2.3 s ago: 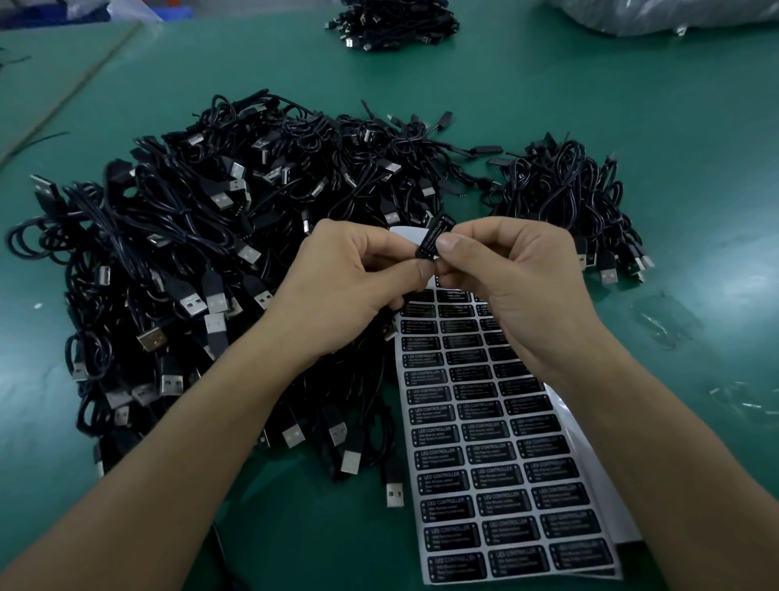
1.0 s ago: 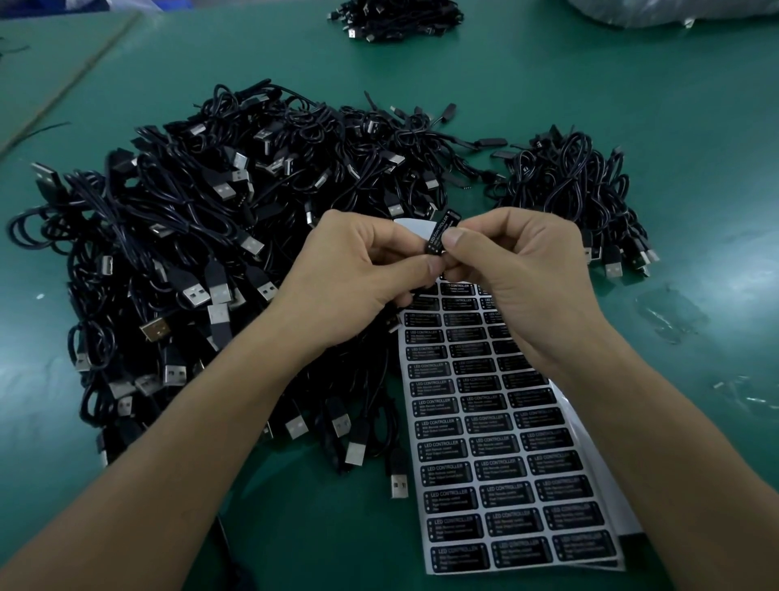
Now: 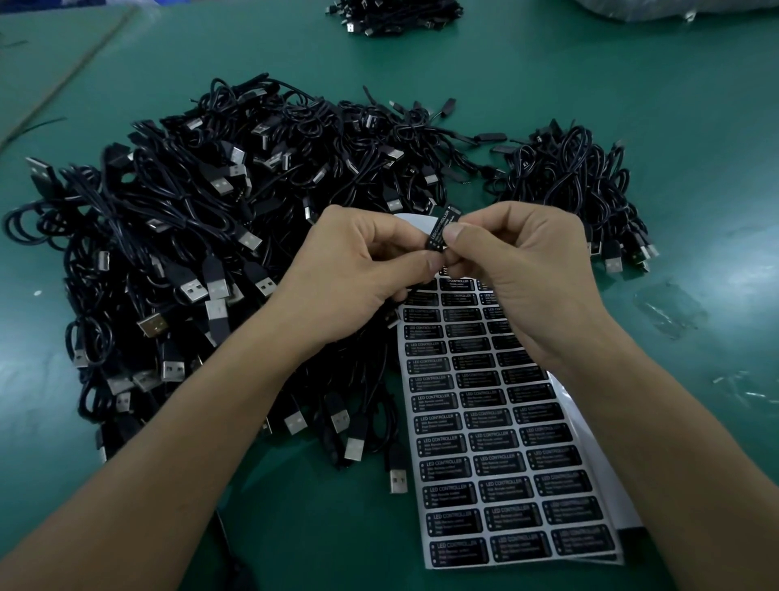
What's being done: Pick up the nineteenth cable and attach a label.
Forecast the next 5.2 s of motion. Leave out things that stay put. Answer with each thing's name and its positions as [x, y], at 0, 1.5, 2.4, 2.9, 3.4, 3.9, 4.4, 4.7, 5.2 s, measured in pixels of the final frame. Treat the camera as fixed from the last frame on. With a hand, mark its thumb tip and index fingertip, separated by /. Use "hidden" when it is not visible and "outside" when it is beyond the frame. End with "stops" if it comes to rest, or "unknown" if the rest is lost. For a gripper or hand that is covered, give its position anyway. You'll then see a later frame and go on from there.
black bundled USB cable: [374, 350] [374, 349] [373, 352] [358, 330] [351, 293] [438, 204] [568, 140] hidden hidden
small black label: [442, 229] [434, 225] [445, 232] [421, 194] [395, 152] [366, 107] [541, 77] hidden hidden
left hand: [440, 260]/[441, 265] [423, 240]/[429, 258] [442, 250]/[426, 284] [398, 180]/[388, 249] [343, 152]/[381, 168] [258, 131]/[349, 154] [334, 188]/[358, 194] [358, 237]/[357, 202] [365, 201]/[346, 170]
right hand: [446, 233]/[450, 240] [444, 224]/[483, 218] [465, 191]/[453, 255] [335, 364]/[352, 329] [333, 313]/[362, 264] [430, 226]/[421, 210] [569, 121]/[589, 100] [544, 152]/[564, 122] [529, 132]/[570, 117]

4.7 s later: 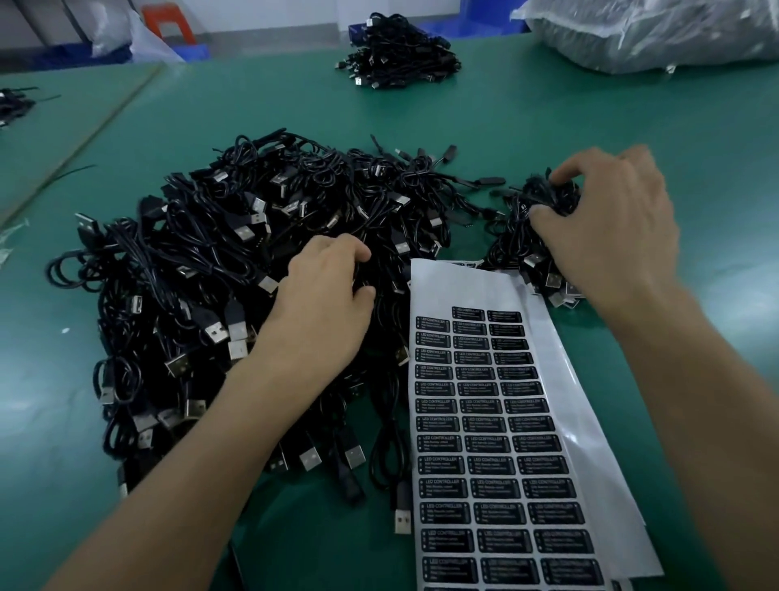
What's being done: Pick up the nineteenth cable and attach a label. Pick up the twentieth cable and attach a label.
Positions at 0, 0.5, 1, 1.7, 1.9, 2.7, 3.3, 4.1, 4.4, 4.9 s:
black bundled USB cable: hidden [376, 216] [431, 212] [406, 384] [372, 367] [333, 387] [363, 411] stops
small black label: [469, 313] [469, 313] [469, 313] [469, 313] [469, 313] [469, 313] [469, 313] hidden hidden [441, 308]
left hand: [369, 280]/[368, 246] [375, 245]/[357, 217] [399, 220]/[398, 237] [413, 226]/[441, 273] [379, 230]/[413, 252] [395, 253]/[407, 259] [445, 298]/[388, 289] [418, 294]/[377, 276] [426, 291]/[383, 279] [425, 292]/[377, 275]
right hand: [539, 201]/[557, 174] [525, 184]/[562, 170] [440, 228]/[441, 282] [379, 350]/[396, 399] [357, 378]/[349, 417] [459, 300]/[443, 249] [463, 265]/[459, 248] [428, 295]/[433, 314] [434, 292]/[432, 307] [444, 297]/[440, 318]

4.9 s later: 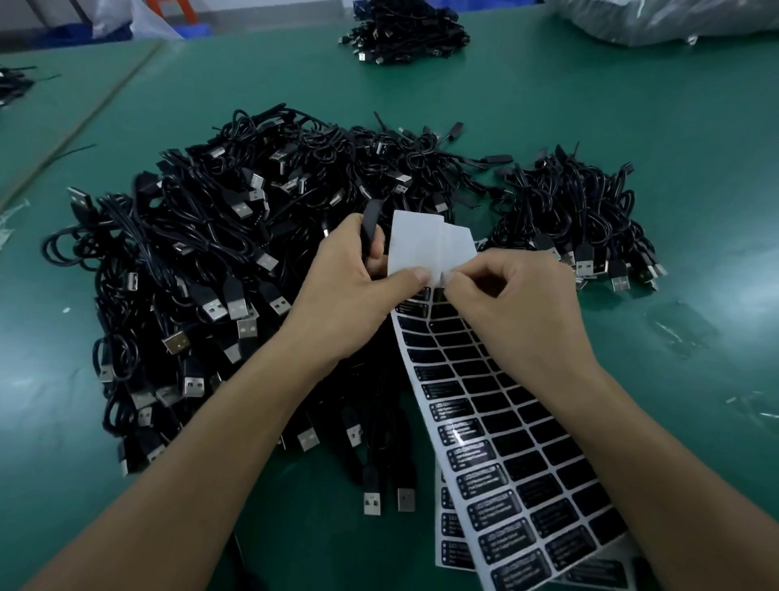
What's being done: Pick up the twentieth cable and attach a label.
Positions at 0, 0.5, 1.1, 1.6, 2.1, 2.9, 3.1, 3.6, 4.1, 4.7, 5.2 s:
black bundled USB cable: [360, 396] [369, 391] [374, 395] [376, 395] stops
small black label: [443, 284] [469, 241] [434, 254] [451, 258] [466, 232] [462, 242] [458, 242] [458, 248] stops
left hand: [427, 270]/[378, 252] [429, 247]/[367, 253] [423, 263]/[377, 254] [431, 244]/[397, 258] [429, 236]/[454, 254] [440, 272]/[452, 290] [428, 264]/[446, 281] [438, 276]/[452, 286] [439, 274]/[455, 288] [444, 278]/[459, 286] [446, 280]/[461, 289]
right hand: [448, 276]/[443, 296] [489, 247]/[486, 268] [436, 271]/[445, 272] [447, 266]/[449, 277] [459, 244]/[466, 246] [460, 245]/[461, 246] [460, 249]/[456, 250] [457, 252]/[456, 255] [456, 251]/[459, 258] [458, 251]/[462, 259] [460, 251]/[466, 259]

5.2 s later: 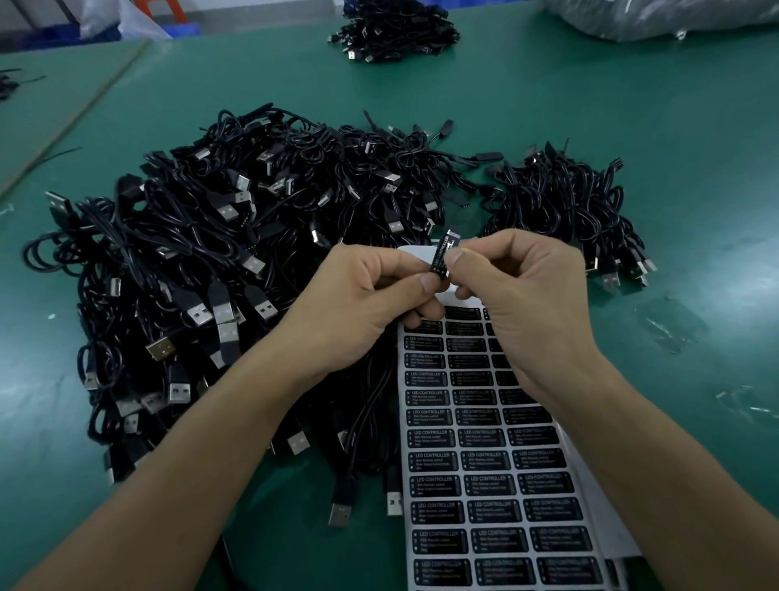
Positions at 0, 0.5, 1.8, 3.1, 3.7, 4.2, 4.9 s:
right hand: [446, 251]/[452, 259] [446, 252]/[452, 260] [433, 262]/[473, 223] [444, 250]/[452, 255] [447, 245]/[443, 259] stops

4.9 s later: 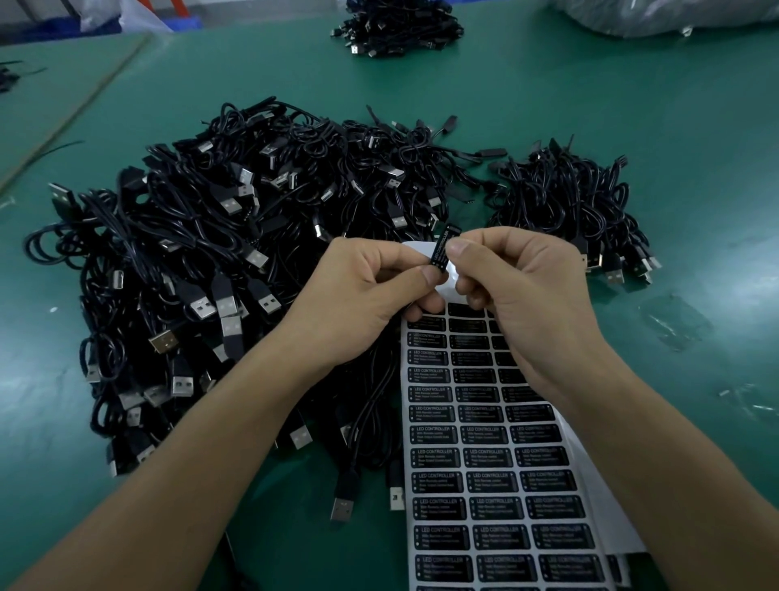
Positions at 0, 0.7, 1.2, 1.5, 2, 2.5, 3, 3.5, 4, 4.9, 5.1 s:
black bundled USB cable: [371, 395] [372, 394] [373, 395] [372, 395] [372, 396] [373, 396] [370, 397] [386, 368] [501, 260] hidden hidden
small black label: [444, 246] [446, 247] [446, 249] [447, 249] [448, 251] [447, 254] [415, 229] [379, 203] [509, 97] hidden hidden
left hand: [435, 273]/[448, 282] [434, 274]/[445, 284] [436, 277]/[446, 289] [437, 278]/[448, 289] [439, 281]/[448, 291] [438, 283]/[449, 292] [451, 263]/[448, 291] [395, 216]/[388, 236] [293, 150]/[345, 189] [341, 205]/[365, 233] [343, 207]/[364, 233]
right hand: [447, 244]/[447, 257] [448, 240]/[448, 255] [449, 243]/[448, 256] [449, 240]/[450, 257] [452, 241]/[454, 257] [445, 243]/[465, 238] [443, 240]/[443, 264] [370, 317]/[392, 318] [489, 198]/[476, 222] [470, 196]/[477, 196] [461, 217]/[459, 209]

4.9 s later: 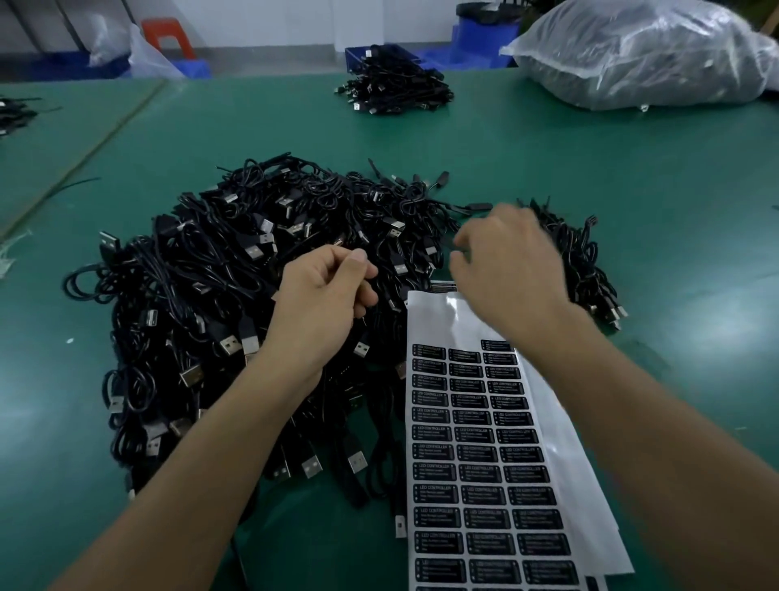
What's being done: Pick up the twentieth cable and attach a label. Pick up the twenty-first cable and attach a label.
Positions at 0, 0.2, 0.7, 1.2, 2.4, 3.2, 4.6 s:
black bundled USB cable: [446, 225] [445, 223] [421, 183] [362, 276] [385, 290] [403, 350] [359, 272]
sheet of black labels: [480, 445] [480, 445] [480, 445] [480, 445] [480, 445] [480, 445] [491, 415]
left hand: [354, 253]/[375, 278] [355, 254]/[373, 278] [365, 244]/[396, 279] [360, 250]/[355, 248] [384, 237]/[406, 269] [410, 279]/[403, 324] [406, 308]/[359, 282]
right hand: [464, 247]/[470, 246] [456, 263]/[454, 257] [422, 210]/[420, 186] [434, 342]/[413, 338] [430, 346]/[440, 315] [444, 328]/[442, 320] [419, 319]/[429, 310]

